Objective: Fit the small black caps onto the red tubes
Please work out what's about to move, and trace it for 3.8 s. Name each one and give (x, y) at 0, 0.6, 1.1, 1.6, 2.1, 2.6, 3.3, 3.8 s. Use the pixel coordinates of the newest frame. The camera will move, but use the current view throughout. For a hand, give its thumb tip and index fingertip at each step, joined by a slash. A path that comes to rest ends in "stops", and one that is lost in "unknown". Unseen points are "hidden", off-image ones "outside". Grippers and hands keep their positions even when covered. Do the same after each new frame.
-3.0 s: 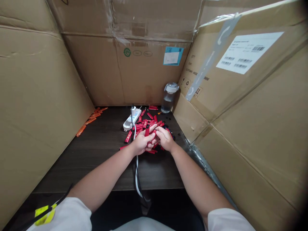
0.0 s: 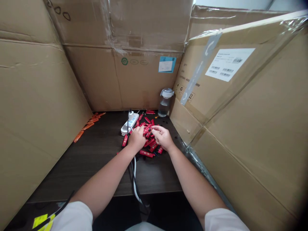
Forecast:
red tube: hidden (147, 134) (148, 138) (147, 135) (147, 133) (146, 134) (146, 134) (139, 131)
left hand: (143, 136)/(146, 128) (151, 134)/(153, 131) (151, 138)/(153, 131) (151, 138)/(154, 130) (150, 133)/(150, 128) (151, 135)/(151, 131) (150, 135)/(150, 131) (145, 131)/(144, 128)

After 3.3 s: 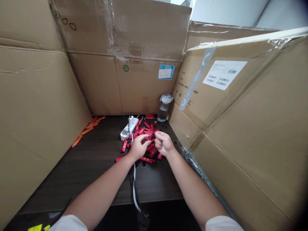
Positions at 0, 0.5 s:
red tube: (145, 139) (138, 136)
left hand: (150, 141)/(150, 136) (145, 136)/(143, 133)

